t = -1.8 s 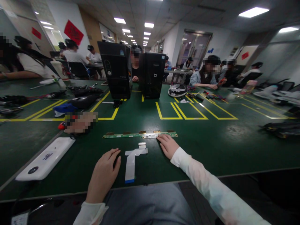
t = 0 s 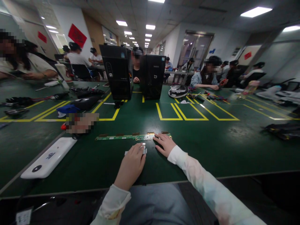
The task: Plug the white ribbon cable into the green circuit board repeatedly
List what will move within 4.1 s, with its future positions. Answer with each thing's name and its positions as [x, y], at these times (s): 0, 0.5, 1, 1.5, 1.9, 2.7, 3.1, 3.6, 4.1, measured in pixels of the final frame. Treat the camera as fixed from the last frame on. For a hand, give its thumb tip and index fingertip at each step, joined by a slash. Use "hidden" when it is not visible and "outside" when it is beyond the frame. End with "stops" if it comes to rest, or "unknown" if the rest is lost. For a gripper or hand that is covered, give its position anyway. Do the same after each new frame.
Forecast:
white ribbon cable: [132, 157] [138, 153] stops
left hand: [145, 154]/[147, 148] [156, 153]/[153, 145] [154, 152]/[153, 144] [153, 152]/[153, 145] [153, 153]/[152, 144] [153, 151]/[153, 144] [153, 150]/[154, 143] [117, 152]/[119, 146] [119, 152]/[120, 146]
right hand: [156, 146]/[152, 139] [156, 146]/[152, 138] [156, 146]/[152, 139] [156, 146]/[152, 138] [156, 146]/[153, 138] [156, 146]/[152, 139] [156, 146]/[152, 139] [156, 146]/[153, 138] [150, 153]/[146, 144]

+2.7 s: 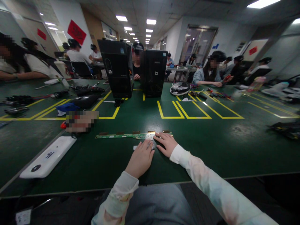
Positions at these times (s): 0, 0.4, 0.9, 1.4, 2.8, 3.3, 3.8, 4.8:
long green circuit board: [135, 136] [135, 136] [135, 136] [133, 136] [220, 132] [224, 129] [227, 128] [228, 129]
white ribbon cable: [139, 151] [140, 151] [140, 152] [141, 152] [222, 142] [219, 134] [217, 131] [173, 132]
left hand: [153, 150]/[154, 144] [154, 149]/[155, 143] [117, 152]/[119, 145] stops
right hand: [157, 146]/[153, 138] [157, 146]/[153, 137] [158, 145]/[154, 137] [151, 153]/[147, 143] [232, 146]/[227, 143] [230, 141]/[230, 137] [225, 136]/[230, 136] [182, 134]/[179, 130]

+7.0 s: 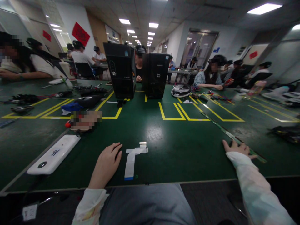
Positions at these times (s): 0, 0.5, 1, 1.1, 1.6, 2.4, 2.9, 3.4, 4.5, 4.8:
long green circuit board: [228, 133] [200, 130] [163, 131] [156, 131] [136, 133] [133, 136] stops
white ribbon cable: [132, 156] [132, 156] [132, 156] [132, 156] [132, 156] [132, 156] [132, 155] [136, 153] stops
left hand: [122, 152]/[122, 145] [121, 152]/[122, 145] [121, 152]/[122, 145] [121, 152]/[122, 145] [122, 152]/[123, 145] [125, 152]/[127, 145] [148, 152]/[150, 147] [151, 152]/[152, 145] stops
right hand: [225, 139]/[232, 141] [215, 143]/[214, 135] [182, 141]/[179, 133] [175, 141]/[172, 134] [155, 145]/[152, 136] [154, 150]/[152, 139] [155, 147]/[152, 139] [155, 147]/[152, 139] [154, 150]/[152, 139] [155, 149]/[152, 138]

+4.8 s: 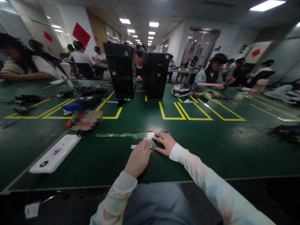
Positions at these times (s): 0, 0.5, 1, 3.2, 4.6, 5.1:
long green circuit board: [133, 135] [134, 135] [131, 135] [234, 130] stops
white ribbon cable: [137, 151] [140, 149] [137, 151] [230, 135] [151, 141] [130, 156]
left hand: [151, 150]/[152, 143] [139, 146]/[139, 137] [123, 152]/[123, 146] stops
right hand: [155, 149]/[152, 138] [155, 147]/[152, 137] [152, 151]/[148, 142] [241, 142]/[245, 141] [162, 138]/[158, 135] [144, 153]/[139, 147]

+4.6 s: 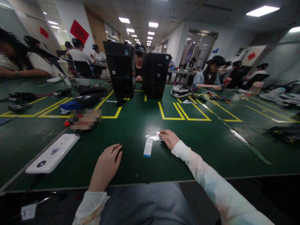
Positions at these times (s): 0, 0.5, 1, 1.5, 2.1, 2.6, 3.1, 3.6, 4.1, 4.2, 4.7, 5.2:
long green circuit board: [232, 130] [232, 130] [232, 130] [232, 130] [232, 130] [227, 131] [211, 134] [192, 126] [160, 124] [154, 125] [139, 127] [139, 129]
white ribbon cable: [150, 141] [130, 156] stops
right hand: [162, 138]/[158, 135] [144, 153]/[139, 147] [197, 139]/[202, 135] [244, 150]/[253, 154] [243, 148]/[251, 151] [232, 144]/[240, 146] [237, 151]/[243, 149] [220, 139]/[221, 134] [187, 134]/[186, 128] [182, 135]/[180, 128] [161, 138]/[161, 130] [157, 140]/[155, 132]

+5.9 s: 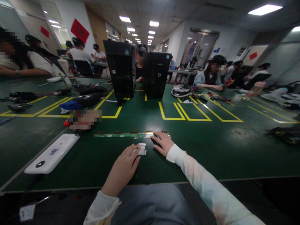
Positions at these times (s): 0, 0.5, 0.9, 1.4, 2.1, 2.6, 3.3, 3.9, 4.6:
long green circuit board: [132, 135] [132, 135] [132, 135] [132, 135] [133, 135] [133, 135] [133, 135] [134, 136] [186, 135]
white ribbon cable: [138, 152] [135, 153] [136, 152] [136, 151] [136, 151] [136, 151] [137, 151] [139, 152] [189, 149]
left hand: [138, 157]/[142, 148] [150, 157]/[150, 147] [151, 154]/[150, 145] [149, 152]/[151, 144] [148, 150]/[152, 144] [150, 150]/[152, 144] [125, 151]/[126, 145] stops
right hand: [153, 146]/[151, 137] [153, 146]/[151, 137] [153, 145]/[151, 137] [153, 146]/[151, 137] [153, 147]/[150, 137] [153, 147]/[150, 137] [149, 151]/[145, 142] [150, 153]/[147, 142] [201, 155]/[195, 143]

